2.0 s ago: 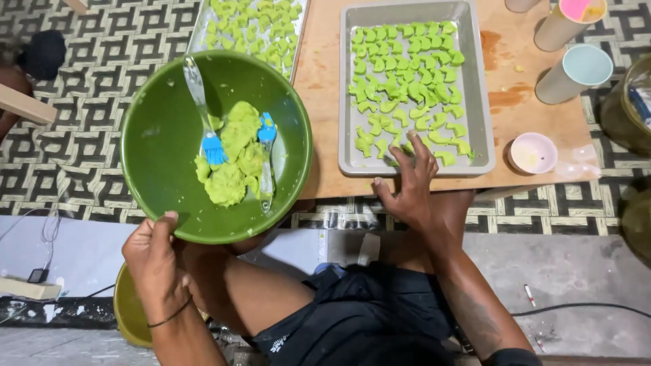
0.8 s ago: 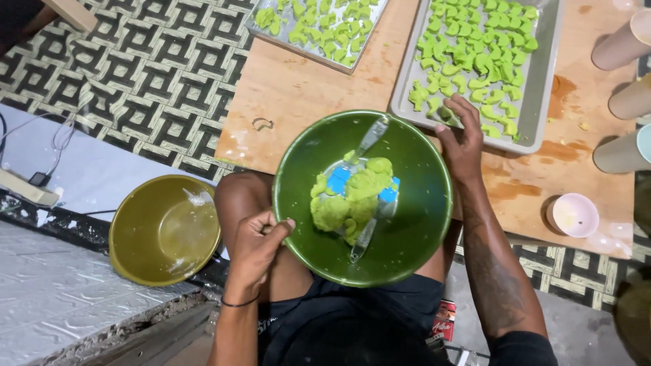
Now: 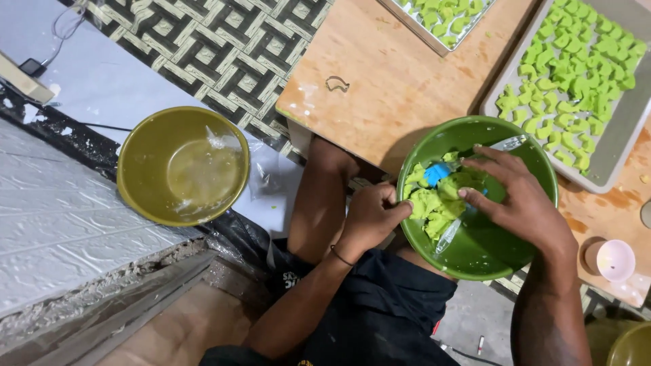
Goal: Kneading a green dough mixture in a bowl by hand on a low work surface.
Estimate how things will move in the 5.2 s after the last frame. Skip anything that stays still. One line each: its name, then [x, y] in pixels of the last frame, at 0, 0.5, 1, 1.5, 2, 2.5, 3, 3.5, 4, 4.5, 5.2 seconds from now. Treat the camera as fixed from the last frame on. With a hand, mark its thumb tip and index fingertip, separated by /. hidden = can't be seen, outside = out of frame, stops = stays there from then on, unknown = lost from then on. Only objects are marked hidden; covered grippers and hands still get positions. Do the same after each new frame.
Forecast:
dark green mixing bowl: [477, 198] [484, 181] [510, 193] [510, 219] [465, 250] [455, 257] [451, 273] [451, 273] [451, 273] [450, 276] [497, 242]
green dough mixture: [439, 196] [449, 184] [476, 197] [479, 212] [446, 231] [431, 243] [436, 254] [436, 254] [436, 254] [436, 256] [474, 230]
blue silicone brush with clear handle: [474, 159] [482, 141] [500, 149] [501, 166] [469, 212] [475, 226] [589, 121] [570, 129] stops
blue silicone brush with clear handle: [458, 222] [463, 211] [475, 223] [480, 235] [438, 258] [428, 267] [425, 280] [426, 254] [553, 176] [577, 129] [571, 133]
left hand: [407, 208]/[387, 217] [406, 195]/[387, 208] [403, 187]/[393, 208] [405, 211]/[395, 235] [376, 239]/[361, 253] [367, 235]/[355, 231] [361, 210]/[355, 207] [353, 185]/[347, 180] [344, 207]/[340, 201] [390, 225]/[374, 186] [400, 201]/[405, 164]
right hand: [464, 197]/[463, 165] [478, 200]/[484, 166] [473, 205]/[480, 173] [495, 222]/[497, 196] [470, 246]/[468, 232] [466, 227]/[472, 215] [599, 151]/[604, 134] [412, 271]/[399, 264] [575, 191]/[580, 183] [583, 201]/[595, 186] [555, 271]/[567, 250]

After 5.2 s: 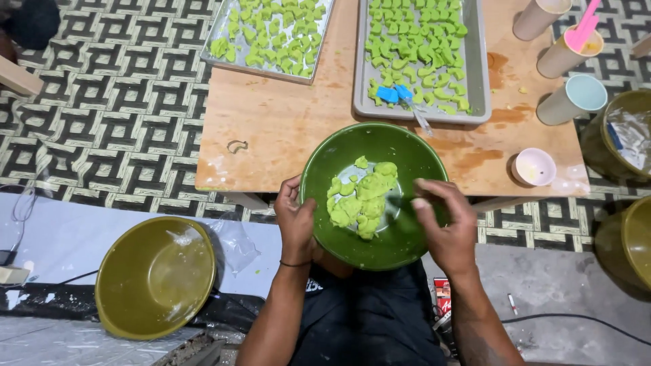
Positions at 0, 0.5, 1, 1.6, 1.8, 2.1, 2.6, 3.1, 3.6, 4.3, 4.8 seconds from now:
dark green mixing bowl: [374, 196] [367, 191] [363, 196] [371, 196] [373, 200] [378, 194] [372, 179] [370, 186] [374, 182] stops
green dough mixture: [363, 197] [352, 194] [356, 198] [389, 197] [385, 185] [380, 185] [353, 184] [344, 202] [367, 198] [355, 189] [355, 189]
left hand: [315, 204]/[307, 174] [316, 197]/[304, 171] [317, 203]/[301, 176] [320, 207]/[300, 183] [309, 189]/[277, 178] [345, 126]/[329, 102] [335, 120]/[335, 110] [341, 117]/[335, 105] stops
right hand: [419, 199]/[419, 181] [364, 216]/[355, 181] [363, 209]/[361, 171] [426, 171]/[403, 158] [398, 163]/[395, 132] [378, 172]/[387, 152] [382, 167]/[373, 161] [359, 215]/[336, 158] [353, 221]/[330, 200] [345, 204]/[337, 162] [368, 218]/[358, 173]

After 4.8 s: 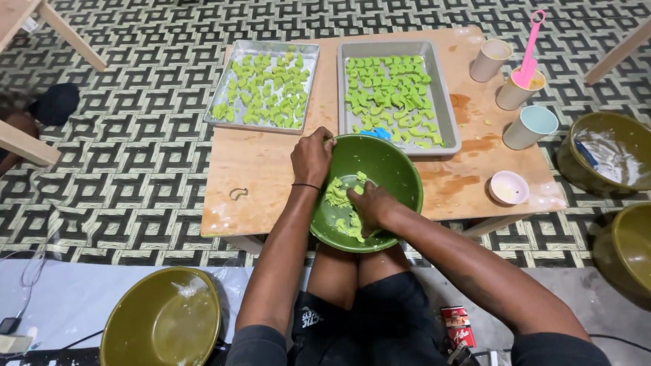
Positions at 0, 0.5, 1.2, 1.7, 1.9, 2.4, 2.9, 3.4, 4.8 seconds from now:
right hand: [364, 234]/[351, 195] [362, 207]/[361, 200] [338, 229]/[316, 200] [339, 218]/[334, 207] [342, 209]/[343, 202] [335, 212]/[339, 185] [357, 235]/[345, 210] [342, 204]/[339, 185] [364, 219]/[353, 189]

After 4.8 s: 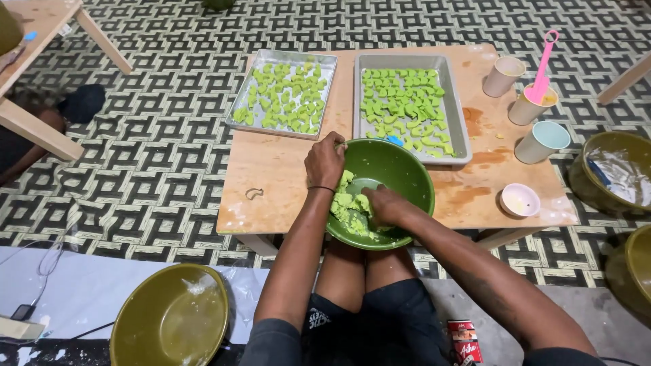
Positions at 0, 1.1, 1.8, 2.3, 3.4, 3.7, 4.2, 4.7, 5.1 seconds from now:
green dough mixture: [353, 206] [364, 195] [353, 206] [355, 203] [350, 218] [349, 218] [357, 205] [362, 204] [359, 200]
right hand: [373, 225]/[363, 195] [370, 169]/[366, 165] [363, 200]/[363, 204] [347, 208]/[355, 174] [347, 232]/[332, 209] [347, 222]/[345, 214] [352, 192]/[351, 189] [352, 178]/[350, 171] [358, 223]/[343, 188]

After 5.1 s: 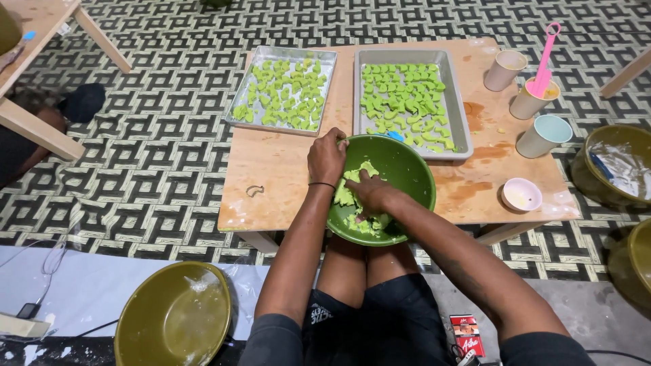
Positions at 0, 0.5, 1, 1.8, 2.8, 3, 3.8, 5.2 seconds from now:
green dough mixture: [360, 195] [362, 199] [364, 199] [363, 198] [372, 183] [370, 185] [362, 188] [349, 209]
right hand: [359, 218]/[345, 184] [356, 193]/[350, 173] [354, 184]/[359, 176] [353, 217]/[369, 185] [388, 148]/[391, 156] [397, 137]/[391, 154] [364, 173]/[366, 176] [351, 219]/[336, 197]

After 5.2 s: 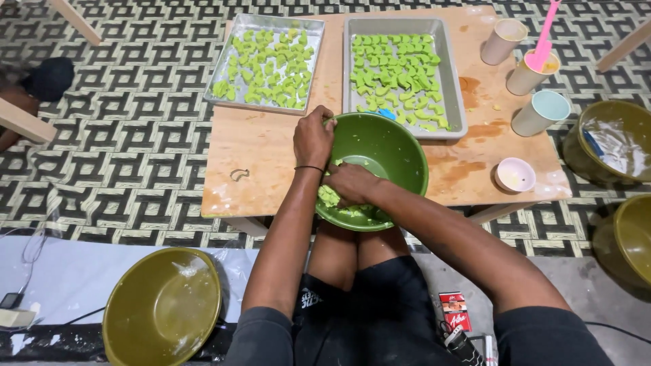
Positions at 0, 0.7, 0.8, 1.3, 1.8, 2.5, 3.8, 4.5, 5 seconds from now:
green dough mixture: [340, 192] [347, 185] [347, 185] [348, 184] [346, 185] [345, 179] [356, 181] [359, 176] [357, 176]
right hand: [342, 203]/[325, 180] [347, 172]/[344, 170] [351, 170]/[349, 167] [363, 214]/[351, 182] [367, 197]/[348, 185] [351, 184]/[356, 160] [357, 183]/[345, 175] [360, 181]/[355, 165] [342, 181]/[361, 142]

